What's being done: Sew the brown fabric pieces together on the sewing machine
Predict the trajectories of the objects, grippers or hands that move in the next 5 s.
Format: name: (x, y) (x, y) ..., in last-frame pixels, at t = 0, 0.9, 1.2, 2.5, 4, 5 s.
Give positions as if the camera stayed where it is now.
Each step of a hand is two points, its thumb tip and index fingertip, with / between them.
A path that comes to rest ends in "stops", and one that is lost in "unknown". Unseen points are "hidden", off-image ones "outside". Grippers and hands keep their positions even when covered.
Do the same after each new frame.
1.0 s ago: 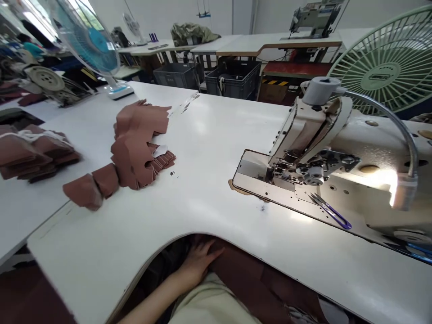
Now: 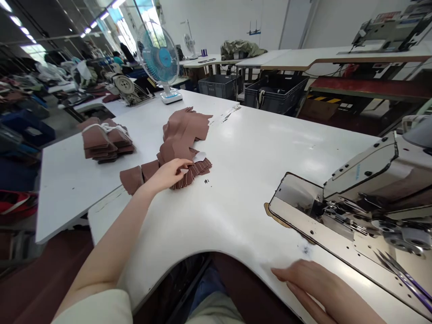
long brown fabric piece: (178, 149) (268, 194) (277, 196) (293, 190) (296, 185) (294, 182)
small brown fabric piece with white backing: hidden (152, 172) hidden (304, 210) (316, 214) (316, 212)
left hand: (184, 172)/(194, 164) (161, 172)/(150, 170) unknown

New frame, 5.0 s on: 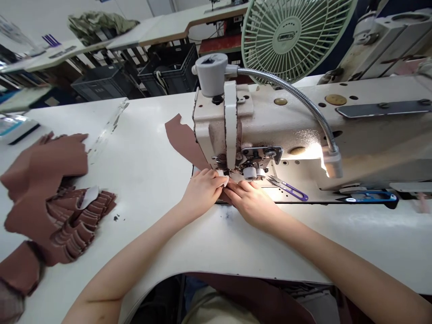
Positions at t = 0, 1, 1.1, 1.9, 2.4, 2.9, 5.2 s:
long brown fabric piece: (203, 163) (204, 159) (204, 158) (199, 139) (210, 149) (210, 149) hidden
small brown fabric piece with white backing: (223, 181) (224, 181) (224, 181) (223, 180) (220, 172) (218, 169) hidden
left hand: (219, 183)/(223, 186) (220, 185)/(221, 192) (220, 185)/(222, 190) (216, 181)/(224, 183) (219, 181)/(222, 180) (216, 180)/(223, 179) (81, 217)/(98, 215)
right hand: (235, 198)/(225, 191) (214, 223)/(213, 199) (212, 222)/(212, 197) (204, 215)/(208, 193) (206, 207)/(208, 187) (207, 207)/(209, 186) (199, 256)/(188, 239)

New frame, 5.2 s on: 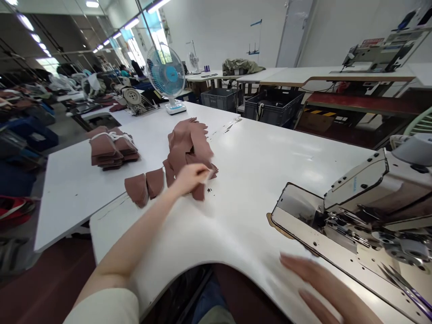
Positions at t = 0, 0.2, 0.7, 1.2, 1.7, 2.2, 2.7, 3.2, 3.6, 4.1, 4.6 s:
long brown fabric piece: (198, 162) (242, 198) (269, 207) (284, 212) (297, 198) (301, 201) (302, 202) (301, 198) (303, 197) stops
small brown fabric piece with white backing: (155, 182) (155, 182) (156, 181) (234, 175) (315, 212) (329, 218) (334, 221) (337, 222) (339, 223) (341, 223) (344, 224)
left hand: (209, 175)/(211, 179) (254, 242)/(255, 243) (165, 180)/(159, 176) (212, 176)/(219, 174) (280, 216)/(291, 218) (303, 224)/(308, 229) (307, 225)/(312, 231) (308, 225)/(314, 230) (310, 224)/(315, 230) (309, 221)/(316, 228) (306, 220)/(311, 225)
right hand: (287, 270)/(274, 246) (252, 223)/(241, 212) (262, 227)/(257, 213) (282, 234)/(277, 220) (316, 246)/(305, 231) (321, 247)/(309, 234) (321, 247)/(308, 234) (327, 246)/(314, 233) (330, 246)/(316, 234) (331, 249)/(315, 236) (326, 253)/(314, 235)

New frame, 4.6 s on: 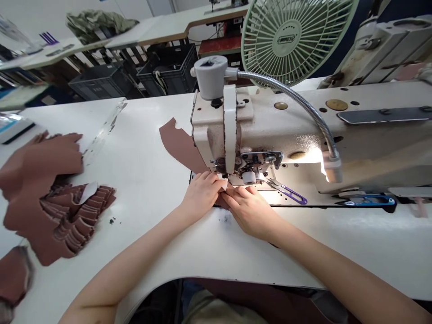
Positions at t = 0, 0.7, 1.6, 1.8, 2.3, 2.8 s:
long brown fabric piece: (203, 167) (213, 180) (197, 156) (195, 151) (199, 145) (209, 151)
small brown fabric piece with white backing: (223, 184) (223, 182) (223, 184) (224, 185) (223, 182) (218, 173)
right hand: (234, 206)/(223, 197) (225, 213)/(220, 206) (206, 223)/(206, 202) (203, 228)/(203, 202) (199, 216)/(202, 194) (203, 208)/(205, 193)

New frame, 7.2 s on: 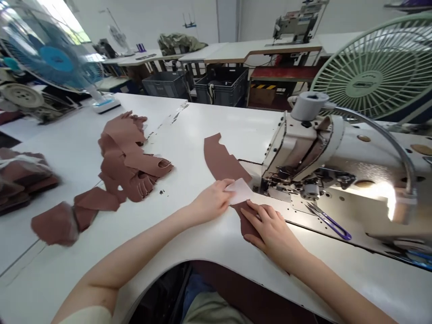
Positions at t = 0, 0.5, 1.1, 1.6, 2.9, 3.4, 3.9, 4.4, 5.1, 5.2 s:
long brown fabric piece: (242, 196) (246, 202) (249, 189) (249, 181) (250, 176) (250, 172) (248, 171) (249, 169) stops
small brown fabric piece with white backing: (239, 191) (247, 188) (258, 182) (267, 186) (273, 187) (274, 187) (275, 187) (277, 186) stops
left hand: (225, 201)/(236, 195) (236, 196)/(236, 197) (245, 191)/(250, 194) (249, 195)/(260, 196) (256, 193)/(265, 194) (257, 192)/(265, 192) (256, 192)/(262, 194) (257, 191)/(261, 194) (259, 190)/(257, 198) (260, 191)/(257, 199)
right hand: (247, 231)/(242, 210) (271, 231)/(266, 215) (270, 213)/(258, 203) (266, 213)/(259, 203) (269, 211)/(264, 198) (272, 207)/(264, 198) (273, 214)/(259, 200) (269, 209)/(260, 196) (258, 214)/(248, 210) (255, 216)/(248, 208)

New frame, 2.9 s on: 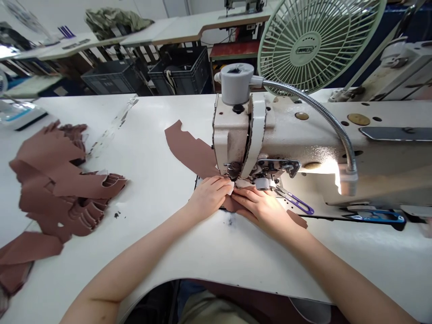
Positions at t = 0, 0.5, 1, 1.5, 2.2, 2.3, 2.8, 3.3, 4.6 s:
long brown fabric piece: (213, 174) (212, 170) (210, 169) (210, 167) (214, 168) (213, 167) (208, 156) (206, 148) (217, 152)
small brown fabric piece with white backing: (229, 187) (230, 186) (231, 187) (232, 186) (235, 187) (234, 187) (233, 187) (230, 184) (212, 178)
left hand: (222, 191)/(232, 189) (223, 189)/(232, 187) (222, 189)/(230, 190) (222, 189)/(228, 190) (224, 187)/(224, 195) (225, 188)/(224, 197) (225, 190)/(229, 196) (223, 184)/(227, 191) (224, 183)/(227, 186)
right hand: (237, 207)/(231, 194) (238, 203)/(232, 194) (241, 209)/(226, 197) (236, 206)/(227, 193) (225, 214)/(216, 212) (223, 216)/(216, 210) (216, 222)/(215, 207) (210, 218)/(212, 204) (213, 211)/(213, 196)

